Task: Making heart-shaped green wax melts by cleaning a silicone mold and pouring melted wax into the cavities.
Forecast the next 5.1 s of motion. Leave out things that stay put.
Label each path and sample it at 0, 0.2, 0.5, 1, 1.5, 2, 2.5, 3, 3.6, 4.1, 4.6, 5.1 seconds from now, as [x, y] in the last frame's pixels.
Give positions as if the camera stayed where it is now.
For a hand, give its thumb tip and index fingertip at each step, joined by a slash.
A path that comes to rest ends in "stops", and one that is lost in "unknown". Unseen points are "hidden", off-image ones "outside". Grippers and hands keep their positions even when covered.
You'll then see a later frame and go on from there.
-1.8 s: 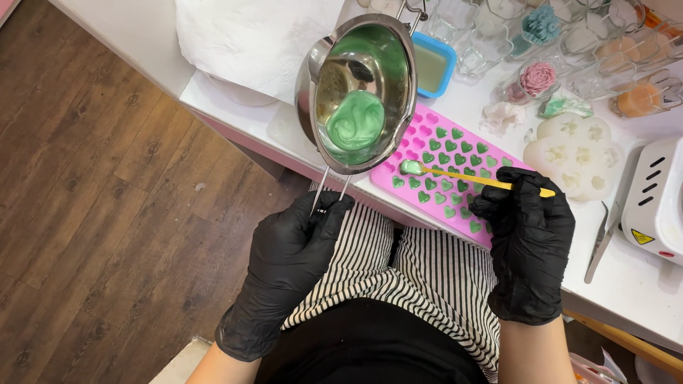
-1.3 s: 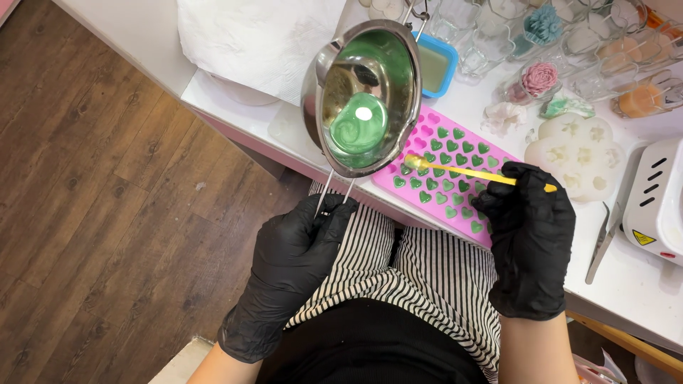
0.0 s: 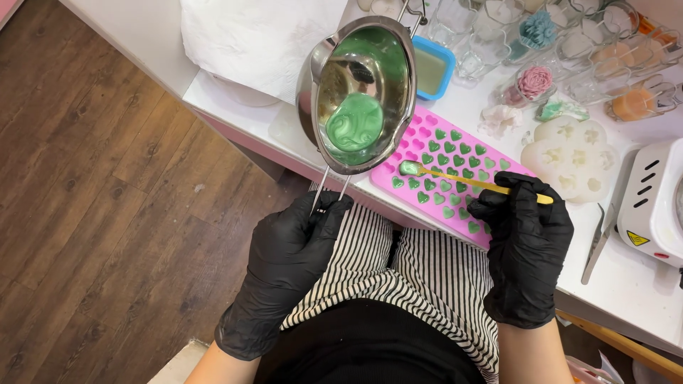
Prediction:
stainless steel melting pot: [357, 95] [358, 97] [361, 102] [377, 118] [372, 117] [343, 99] [349, 104] [372, 117] [360, 108] [348, 101] [360, 112] [376, 119]
long gold spoon: [476, 183] [477, 186] [480, 185] [446, 162] [450, 166] [468, 176] [469, 176] [428, 156] [456, 167] [467, 177] [460, 156] [443, 157]
left hand: [340, 212]/[337, 194] [339, 214]/[339, 194] [342, 216]/[339, 199] [350, 230]/[349, 218] [347, 227]/[347, 215] [327, 218]/[327, 199] [331, 219]/[328, 202] [344, 228]/[345, 217] [339, 223]/[340, 210] [330, 218]/[330, 201] [338, 225]/[337, 213] [347, 229]/[347, 220]
right hand: [526, 188]/[510, 179] [524, 196]/[514, 185] [525, 191]/[510, 186] [493, 167]/[478, 158] [501, 164]/[480, 158] [516, 176]/[496, 169] [520, 178]/[501, 169] [473, 158]/[459, 148] [507, 164]/[484, 160] [509, 184]/[499, 174] [511, 162]/[491, 152] [495, 156]/[475, 151]

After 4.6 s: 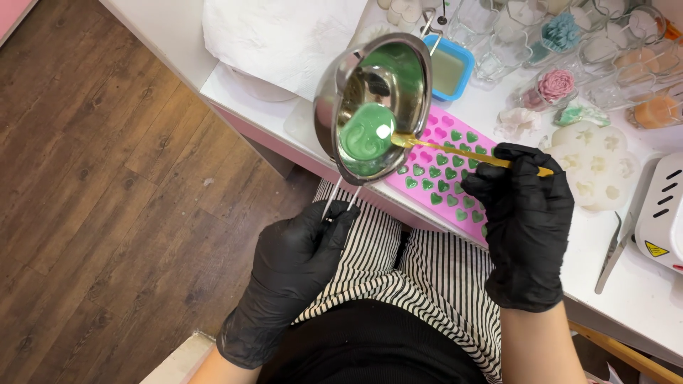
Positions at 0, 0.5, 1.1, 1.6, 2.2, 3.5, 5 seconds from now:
stainless steel melting pot: [374, 108] [390, 115] [360, 96] [359, 97] [395, 114] [362, 92] [367, 98]
long gold spoon: [473, 156] [456, 157] [480, 173] [481, 180] [460, 151] [487, 172] [477, 156]
left hand: [348, 221]/[346, 209] [357, 226]/[357, 217] [339, 213]/[337, 197] [337, 215]/[337, 196] [358, 224]/[357, 213] [340, 209]/[336, 194] [343, 214]/[341, 200]
right hand: [526, 163]/[505, 153] [509, 157]/[488, 151] [531, 176]/[512, 169] [521, 186]/[513, 178] [502, 154]/[489, 143] [528, 181]/[524, 170] [530, 158]/[510, 150]

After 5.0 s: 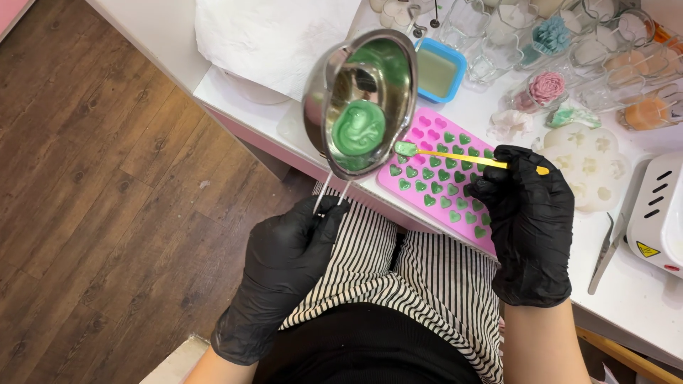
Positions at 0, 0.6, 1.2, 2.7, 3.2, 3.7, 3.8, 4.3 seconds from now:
stainless steel melting pot: [362, 102] [341, 91] [349, 93] [352, 94] [365, 99] [404, 113] [405, 114] [386, 103]
long gold spoon: [472, 159] [476, 169] [478, 167] [481, 172] [475, 145] [459, 152] [463, 153] [487, 167]
left hand: [338, 219]/[336, 204] [328, 207]/[319, 193] [331, 211]/[323, 195] [331, 213]/[327, 201] [340, 214]/[340, 198] [364, 223]/[362, 208] [365, 224]/[362, 210] [357, 214]/[351, 205]
right hand: [524, 162]/[505, 154] [521, 173]/[506, 164] [524, 173]/[515, 161] [521, 182]/[513, 170] [531, 155]/[512, 142] [511, 155]/[492, 147] [515, 155]/[495, 148] [542, 172]/[519, 164]

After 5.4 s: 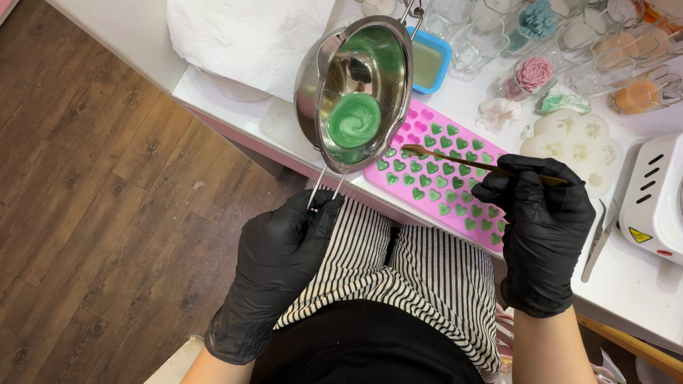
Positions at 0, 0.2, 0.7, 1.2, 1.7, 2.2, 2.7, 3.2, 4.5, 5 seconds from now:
stainless steel melting pot: [355, 94] [358, 95] [386, 112] [381, 110] [356, 95] [356, 95] [358, 98] [385, 113] [345, 88] [344, 88]
long gold spoon: [483, 166] [486, 159] [458, 149] [466, 154] [477, 164] [483, 168] [480, 161] [456, 146] [478, 159] [473, 150]
left hand: [335, 210]/[330, 198] [336, 210]/[330, 200] [349, 223]/[348, 210] [348, 223]/[348, 207] [334, 213]/[331, 199] [333, 213]/[329, 195] [334, 214]/[331, 200] [350, 225]/[349, 212] [325, 208]/[321, 194] [325, 208]/[320, 196]
right hand: [522, 173]/[515, 165] [538, 165]/[522, 153] [498, 156]/[489, 143] [520, 156]/[500, 148] [529, 168]/[510, 160] [524, 177]/[515, 165] [530, 168]/[514, 156] [498, 152]/[488, 139] [529, 165]/[513, 155] [514, 160]/[511, 145]

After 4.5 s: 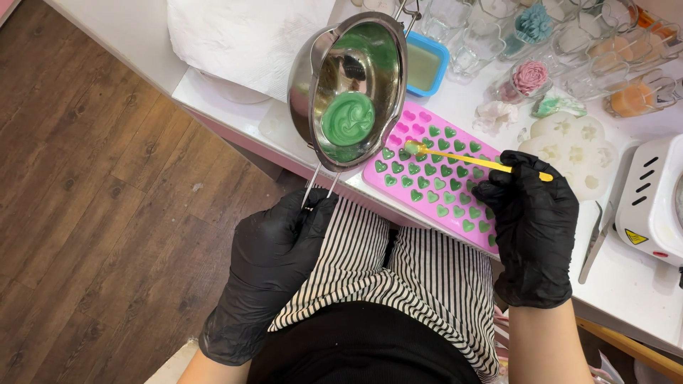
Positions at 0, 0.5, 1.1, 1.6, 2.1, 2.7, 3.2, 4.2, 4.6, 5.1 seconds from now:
stainless steel melting pot: [349, 91] [348, 91] [377, 109] [378, 106] [349, 91] [352, 93] [367, 103] [357, 88] [360, 72] [372, 68]
long gold spoon: [478, 162] [473, 154] [450, 143] [454, 144] [470, 152] [477, 159] [453, 138] [470, 157] [476, 160] [478, 142]
left hand: [328, 209]/[323, 195] [327, 209]/[323, 197] [344, 221]/[343, 208] [347, 217]/[345, 203] [331, 204]/[325, 194] [332, 208]/[327, 197] [340, 218]/[336, 204] [337, 201]/[332, 193] [339, 184]/[333, 176] [346, 179]/[339, 174]
right hand: [528, 169]/[513, 159] [514, 163]/[511, 149] [491, 147]/[480, 134] [498, 147]/[487, 138] [514, 155]/[501, 145] [519, 165]/[516, 153] [495, 150]/[487, 135] [520, 163]/[504, 152] [516, 169]/[509, 157] [532, 149]/[514, 137]

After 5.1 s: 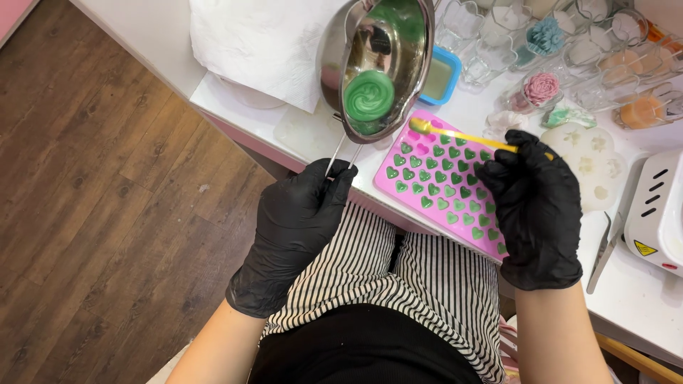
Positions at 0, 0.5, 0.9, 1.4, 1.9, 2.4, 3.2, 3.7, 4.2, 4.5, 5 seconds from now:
stainless steel melting pot: [378, 65] [386, 71] [383, 68] [375, 62] [373, 62] [397, 81] [398, 79] [382, 65] [384, 68] [395, 75] [414, 88]
long gold spoon: [481, 141] [452, 117] [470, 130] [475, 154] [474, 152] [491, 121] [481, 137] [489, 158] [490, 162] [497, 137] [471, 133]
left hand: [351, 175]/[343, 171] [352, 181]/[345, 175] [350, 180]/[343, 173] [346, 175]/[340, 170] [345, 174]/[339, 169] [360, 188]/[353, 181] [361, 189]/[355, 179] [350, 180]/[342, 173] [351, 181]/[344, 175] [358, 187]/[352, 177] [368, 195]/[363, 186]
right hand: [536, 148]/[518, 137] [499, 120]/[485, 108] [505, 140]/[498, 127] [529, 161]/[509, 148] [523, 158]/[509, 146] [540, 136]/[526, 120] [529, 146]/[512, 132] [542, 166]/[525, 153] [531, 171]/[523, 156] [550, 149]/[533, 135] [520, 138]/[505, 128]

